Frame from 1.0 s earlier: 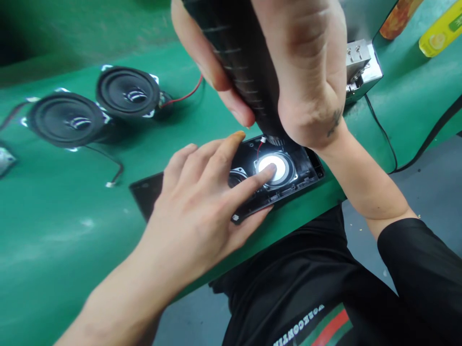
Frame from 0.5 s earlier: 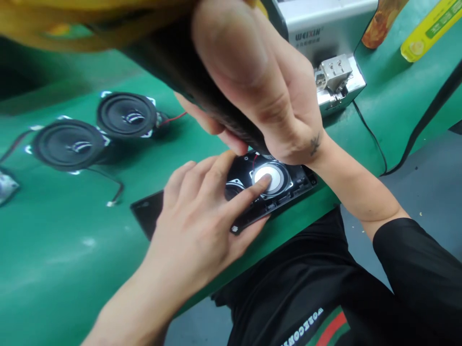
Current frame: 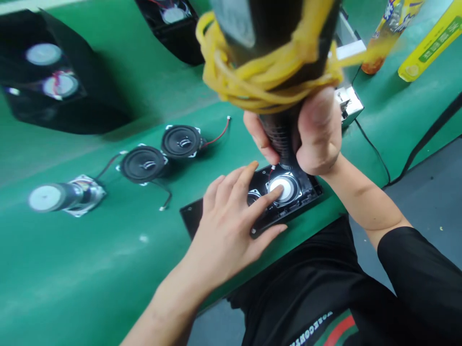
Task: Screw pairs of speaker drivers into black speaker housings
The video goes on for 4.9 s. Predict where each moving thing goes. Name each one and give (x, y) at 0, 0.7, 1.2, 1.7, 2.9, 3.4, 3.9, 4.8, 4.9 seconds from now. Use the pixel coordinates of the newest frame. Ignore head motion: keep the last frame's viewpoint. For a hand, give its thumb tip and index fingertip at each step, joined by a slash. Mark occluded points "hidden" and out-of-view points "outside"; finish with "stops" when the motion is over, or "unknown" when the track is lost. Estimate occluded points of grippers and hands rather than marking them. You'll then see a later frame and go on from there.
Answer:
black electric screwdriver with yellow cord wrap: (274, 72) (322, 24) (349, 74) (380, 130) hidden hidden hidden hidden hidden
left hand: (281, 219)/(281, 191) (276, 206)/(275, 179) (290, 178)/(296, 170) (290, 182)/(290, 183) (288, 225)/(285, 187) (280, 216)/(283, 186) (279, 214)/(284, 188) (280, 209)/(290, 188) (283, 207)/(292, 185)
right hand: (324, 105)/(290, 135) (394, 56)/(277, 117) unknown

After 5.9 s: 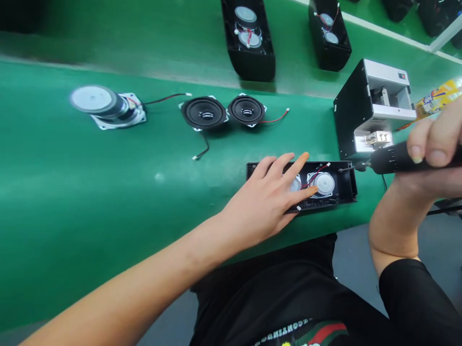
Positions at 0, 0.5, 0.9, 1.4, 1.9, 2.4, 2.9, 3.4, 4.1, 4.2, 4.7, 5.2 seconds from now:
black electric screwdriver with yellow cord wrap: (416, 119) (365, 120) (342, 127) (342, 127) (349, 119) outside outside outside outside outside (443, 121) (368, 105)
left hand: (295, 208)/(316, 189) (298, 214)/(320, 187) (299, 213)/(321, 186) (297, 212)/(320, 186) (299, 210)/(320, 186) (290, 203)/(312, 189) (298, 200)/(314, 181) (289, 190)/(295, 174) (298, 193)/(295, 174) (295, 194)/(296, 176) (297, 197)/(297, 176) (303, 195)/(298, 175)

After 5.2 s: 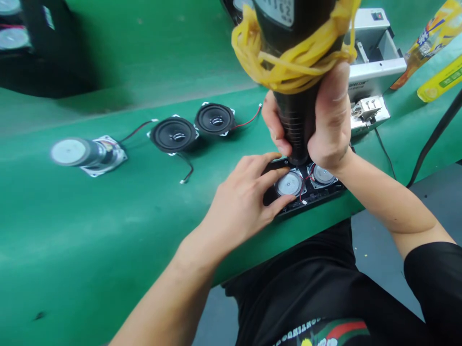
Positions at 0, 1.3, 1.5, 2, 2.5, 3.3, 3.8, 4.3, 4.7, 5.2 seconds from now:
black electric screwdriver with yellow cord wrap: (296, 58) (277, 68) (266, 61) hidden outside outside outside hidden (213, 56) (215, 73)
left hand: (295, 192)/(289, 171) (292, 190)/(289, 174) (291, 189)/(289, 174) (283, 194)/(287, 170) (272, 205)/(282, 184) (274, 200)/(283, 184) (280, 206)/(286, 188) (286, 206)/(291, 185) (289, 206)/(293, 182) (290, 206)/(293, 182)

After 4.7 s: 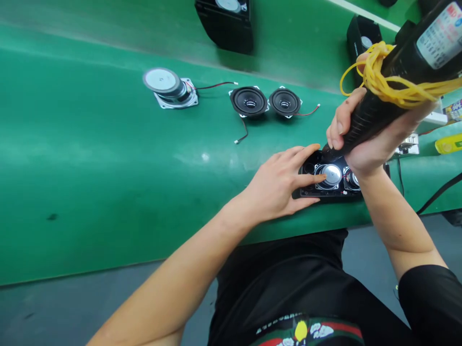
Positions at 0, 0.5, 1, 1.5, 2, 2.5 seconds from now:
black electric screwdriver with yellow cord wrap: (390, 86) (380, 92) (367, 101) (365, 96) outside outside
left hand: (316, 197)/(325, 178) (317, 197)/(325, 177) (315, 197)/(324, 179) (311, 195)/(318, 181) (331, 201)/(344, 180) (340, 196)/(349, 179)
right hand: (439, 87)/(351, 127) (421, 90)/(342, 130) (383, 128)/(327, 145) (385, 115)/(330, 131) outside outside

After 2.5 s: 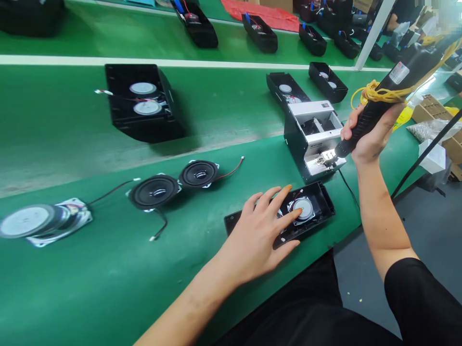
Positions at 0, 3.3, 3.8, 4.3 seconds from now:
black electric screwdriver with yellow cord wrap: (379, 104) hidden (353, 208) hidden

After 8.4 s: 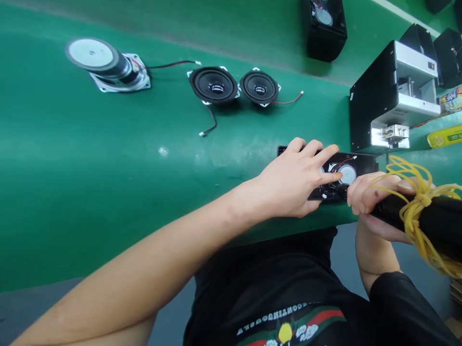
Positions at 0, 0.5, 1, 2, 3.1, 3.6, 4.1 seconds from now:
black electric screwdriver with yellow cord wrap: (422, 216) outside outside outside (411, 181) (409, 211) hidden
left hand: (317, 200)/(338, 176) (310, 191)/(333, 175) (310, 190)/(333, 173) (301, 190)/(313, 174) (304, 197)/(315, 176) (306, 198)/(318, 177) (303, 193)/(314, 174)
right hand: (346, 219)/(365, 213) outside outside/(457, 127) (455, 191)/(445, 141) (426, 198)/(346, 169) (374, 209)/(363, 217) unknown

